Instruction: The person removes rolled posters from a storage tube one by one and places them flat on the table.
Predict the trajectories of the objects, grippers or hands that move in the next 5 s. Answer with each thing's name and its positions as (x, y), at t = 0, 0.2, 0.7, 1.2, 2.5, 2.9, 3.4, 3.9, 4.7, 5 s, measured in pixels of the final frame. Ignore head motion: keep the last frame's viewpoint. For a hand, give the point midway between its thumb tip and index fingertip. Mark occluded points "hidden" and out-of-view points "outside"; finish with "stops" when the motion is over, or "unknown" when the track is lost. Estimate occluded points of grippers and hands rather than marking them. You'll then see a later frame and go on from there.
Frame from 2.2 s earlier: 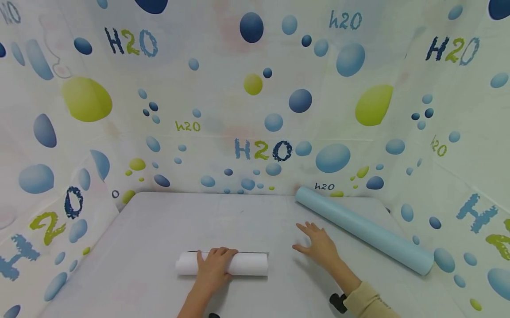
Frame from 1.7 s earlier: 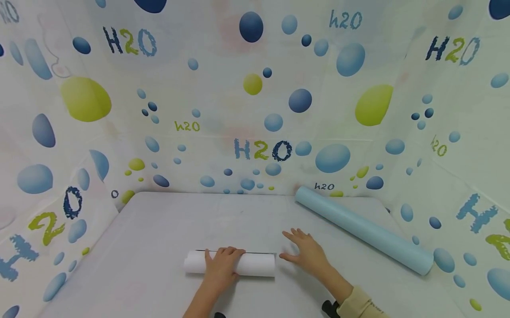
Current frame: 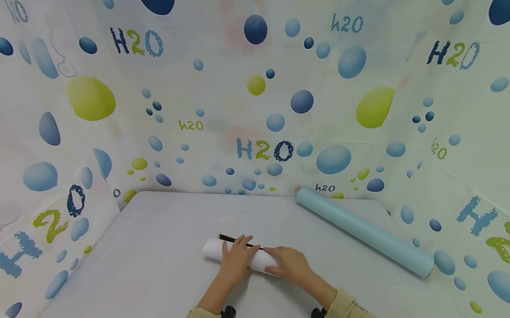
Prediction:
white-backed printed poster: (245, 256) (249, 254) (252, 257) (257, 258) (262, 262) (263, 262) (264, 263) (269, 263) (274, 260) (275, 260)
left hand: (249, 258) (252, 256) (253, 258) (254, 262) (246, 265) (234, 261) (226, 266) (217, 266) (219, 261) (219, 261)
right hand: (259, 259) (259, 259) (257, 267) (265, 263) (287, 260) (296, 262) (301, 262) (310, 262) (312, 266) (312, 266)

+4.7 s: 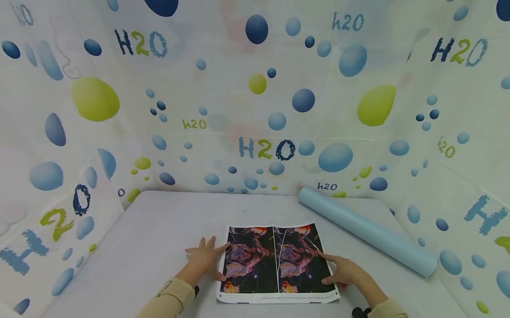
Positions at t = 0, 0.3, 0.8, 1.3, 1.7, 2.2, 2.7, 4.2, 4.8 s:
white-backed printed poster: (276, 262) (276, 262) (275, 262) (270, 258) (270, 258) (268, 254) (269, 254) (273, 257) (273, 257)
left hand: (219, 262) (219, 262) (221, 265) (229, 277) (236, 286) (236, 282) (242, 294) stops
right hand: (314, 269) (314, 269) (315, 266) (310, 251) (302, 251) (292, 239) (289, 233) stops

